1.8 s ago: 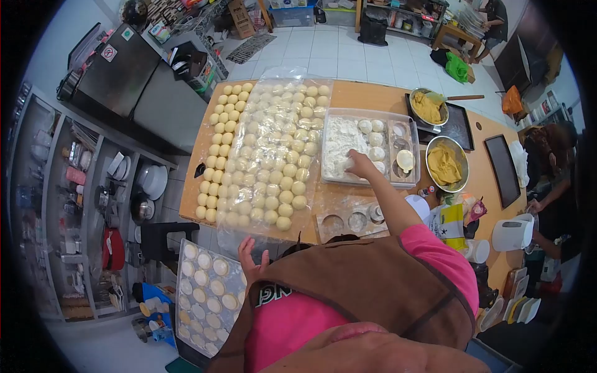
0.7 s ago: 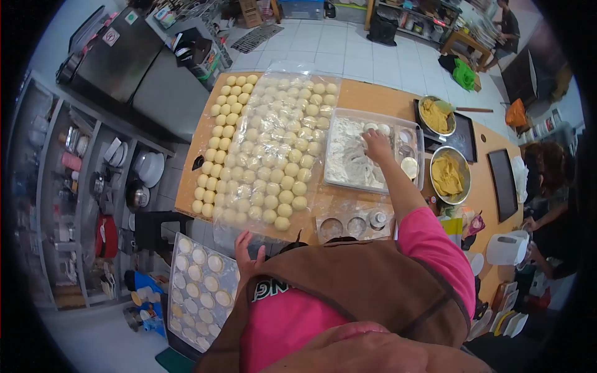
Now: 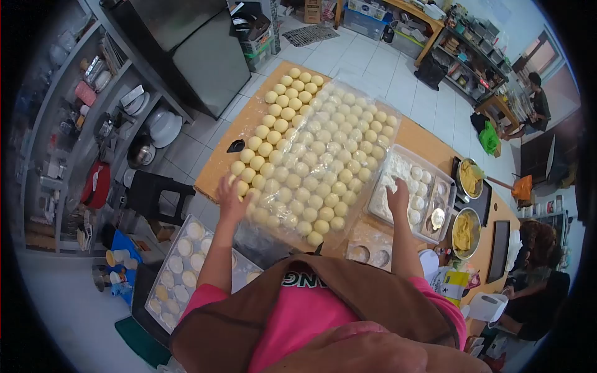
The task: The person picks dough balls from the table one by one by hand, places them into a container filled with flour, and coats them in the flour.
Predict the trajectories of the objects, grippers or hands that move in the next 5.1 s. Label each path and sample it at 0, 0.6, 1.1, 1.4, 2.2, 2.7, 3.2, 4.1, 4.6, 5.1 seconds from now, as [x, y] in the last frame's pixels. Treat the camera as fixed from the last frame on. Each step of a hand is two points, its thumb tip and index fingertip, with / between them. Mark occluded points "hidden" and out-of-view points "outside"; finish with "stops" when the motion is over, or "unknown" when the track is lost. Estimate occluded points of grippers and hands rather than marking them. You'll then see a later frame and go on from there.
round dough ball: [271, 97] [271, 97] [268, 97] [268, 96] [263, 79] [385, 156] [387, 194] [386, 192] [414, 199] [408, 197]
left hand: [251, 193]/[239, 174] [191, 166]/[181, 170] [193, 164]/[182, 169] [194, 163]/[182, 169] [197, 163]/[184, 169] stops
right hand: [388, 186]/[394, 175] [276, 102]/[267, 90] [270, 99]/[262, 90] [269, 97]/[264, 90] [261, 81]/[259, 70] [380, 156]/[389, 145] [384, 204]/[399, 192] [385, 192]/[392, 183] [410, 199]/[420, 195] [406, 202]/[417, 191]

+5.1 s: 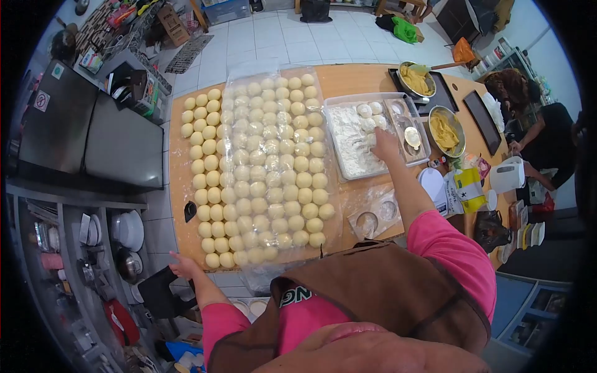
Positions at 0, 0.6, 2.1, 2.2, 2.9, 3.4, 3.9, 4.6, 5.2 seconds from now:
round dough ball: [187, 131] [187, 131] [237, 114] [285, 117] [345, 149] [359, 158] [376, 156] [375, 156] hidden
right hand: [373, 146]/[377, 128] [283, 101]/[281, 86] [236, 120]/[229, 104] [285, 123]/[280, 105] [345, 155]/[338, 139] [356, 158]/[357, 147] [372, 155]/[377, 146] [376, 147]/[381, 138] [301, 118]/[298, 104]

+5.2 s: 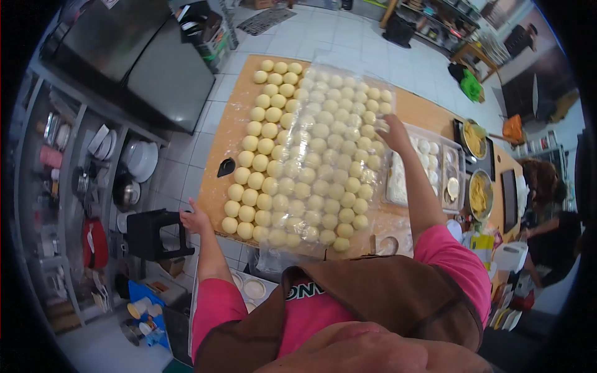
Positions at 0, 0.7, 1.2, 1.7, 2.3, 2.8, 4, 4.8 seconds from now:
round dough ball: [260, 76] [256, 78] [259, 74] [266, 65] [414, 170] [400, 177] [417, 143] [415, 142]
right hand: [378, 129]/[381, 116] [260, 79]/[250, 73] [258, 75]/[252, 66] [267, 69]/[263, 57] [413, 172]/[415, 160] [402, 193]/[409, 186] [414, 145]/[418, 138] [415, 194]/[415, 184]

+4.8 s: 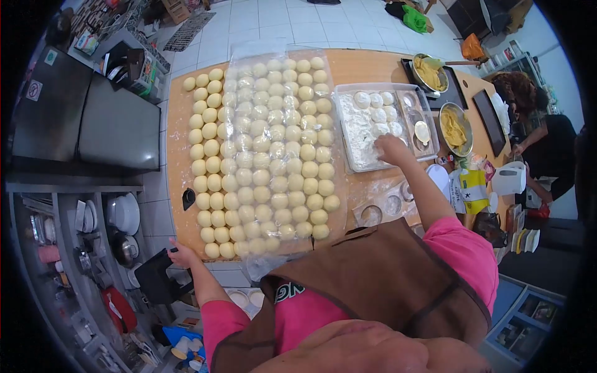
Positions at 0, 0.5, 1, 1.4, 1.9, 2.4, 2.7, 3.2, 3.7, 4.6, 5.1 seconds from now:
round dough ball: [189, 84] [189, 84] [189, 84] [189, 84] [186, 87] [186, 76] [318, 97] [359, 140] [359, 135] [364, 117] hidden
right hand: [380, 155]/[376, 144] [381, 141]/[380, 132] [306, 91]/[300, 72] [194, 90]/[184, 85] [190, 87]/[181, 85] [186, 81]/[178, 73] [314, 102]/[313, 89] [359, 155]/[357, 132] [363, 143]/[365, 134] [365, 121]/[365, 105] [322, 109]/[322, 89]

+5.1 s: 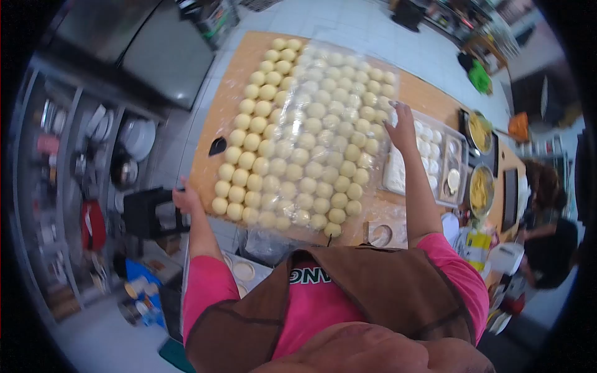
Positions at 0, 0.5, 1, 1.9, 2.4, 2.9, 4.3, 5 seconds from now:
round dough ball: [220, 206] [218, 208] [218, 206] [261, 158] [402, 167] [398, 167] [404, 164] [413, 160]
right hand: [385, 120]/[393, 102] [220, 215]/[211, 212] [217, 211]/[212, 207] [262, 164]/[252, 153] [401, 173]/[408, 156] [403, 178]/[411, 171] [405, 172]/[408, 156] [413, 165]/[417, 153]

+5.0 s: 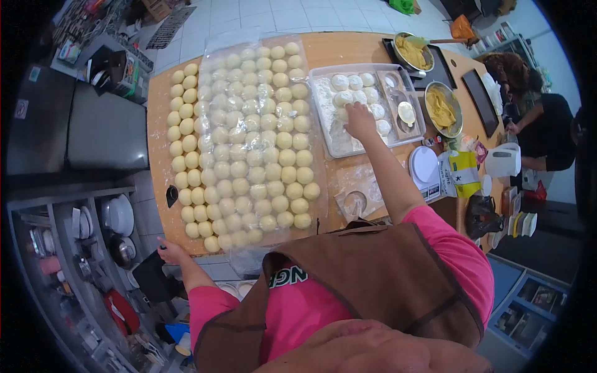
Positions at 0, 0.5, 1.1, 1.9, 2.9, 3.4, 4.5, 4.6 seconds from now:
round dough ball: [192, 230] [192, 230] [188, 230] [182, 234] [294, 123] [339, 129] [341, 127] [343, 132]
left hand: [159, 235]/[159, 245] [157, 238]/[156, 246] [156, 240]/[157, 247] [157, 239]/[156, 246] [158, 236]/[159, 244] [174, 257]/[170, 261] [299, 298]/[283, 302] [299, 298]/[284, 302]
right hand: [351, 120]/[349, 107] [276, 121]/[272, 112] [188, 239]/[187, 237] [187, 242]/[176, 240] [291, 127]/[284, 114] [343, 134]/[339, 117] [347, 137]/[341, 122] [349, 142]/[339, 128]

